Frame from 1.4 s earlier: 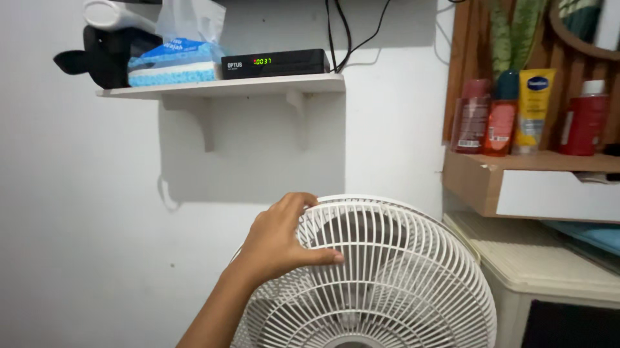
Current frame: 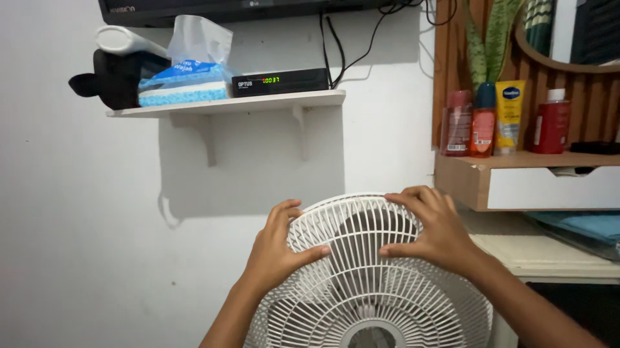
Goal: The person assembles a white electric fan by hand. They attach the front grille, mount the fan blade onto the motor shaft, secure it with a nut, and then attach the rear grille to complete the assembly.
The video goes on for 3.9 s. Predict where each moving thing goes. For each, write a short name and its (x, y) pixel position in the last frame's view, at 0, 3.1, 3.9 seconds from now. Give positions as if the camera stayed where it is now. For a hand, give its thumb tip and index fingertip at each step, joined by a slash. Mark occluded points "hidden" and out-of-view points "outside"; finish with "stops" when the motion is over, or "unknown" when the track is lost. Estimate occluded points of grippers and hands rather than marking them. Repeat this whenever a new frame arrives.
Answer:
white round front fan grille: (368, 295) (359, 310) (363, 310)
right hand: (383, 260)/(388, 199) (388, 212)/(402, 217) (349, 205)/(359, 195)

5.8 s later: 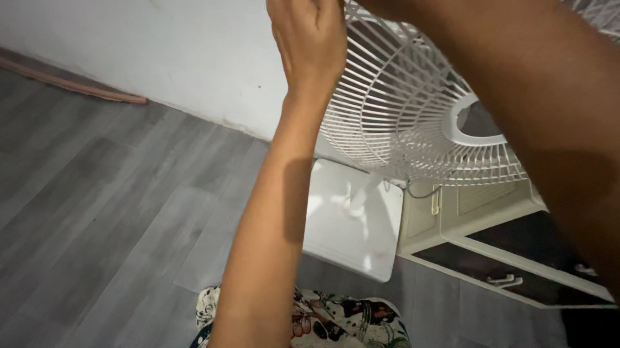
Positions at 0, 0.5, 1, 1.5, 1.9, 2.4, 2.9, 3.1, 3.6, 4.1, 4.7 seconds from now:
white round front fan grille: (465, 82) (515, 61) (490, 47) (474, 72) (481, 100) (505, 83) (498, 82) (503, 82) (483, 72) (505, 56) (504, 48)
left hand: outside/(322, 10) outside outside outside outside outside outside outside (306, 85)/(325, 64) (327, 105)/(343, 81) (393, 148)/(382, 132)

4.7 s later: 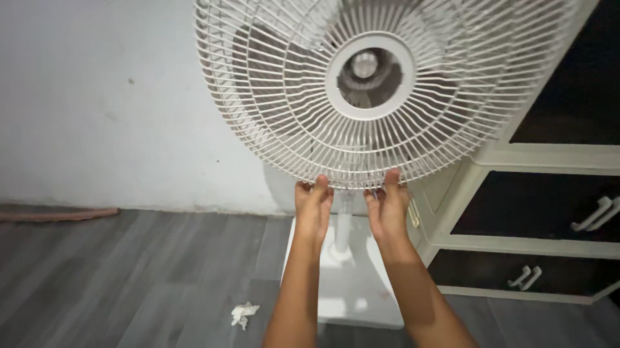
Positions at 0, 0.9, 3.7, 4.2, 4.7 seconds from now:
white round front fan grille: (370, 70) (366, 60) hidden (369, 89) (379, 54)
left hand: (322, 174)/(313, 167) (324, 174)/(329, 167) unknown
right hand: (396, 173)/(391, 157) (384, 177)/(364, 169) unknown

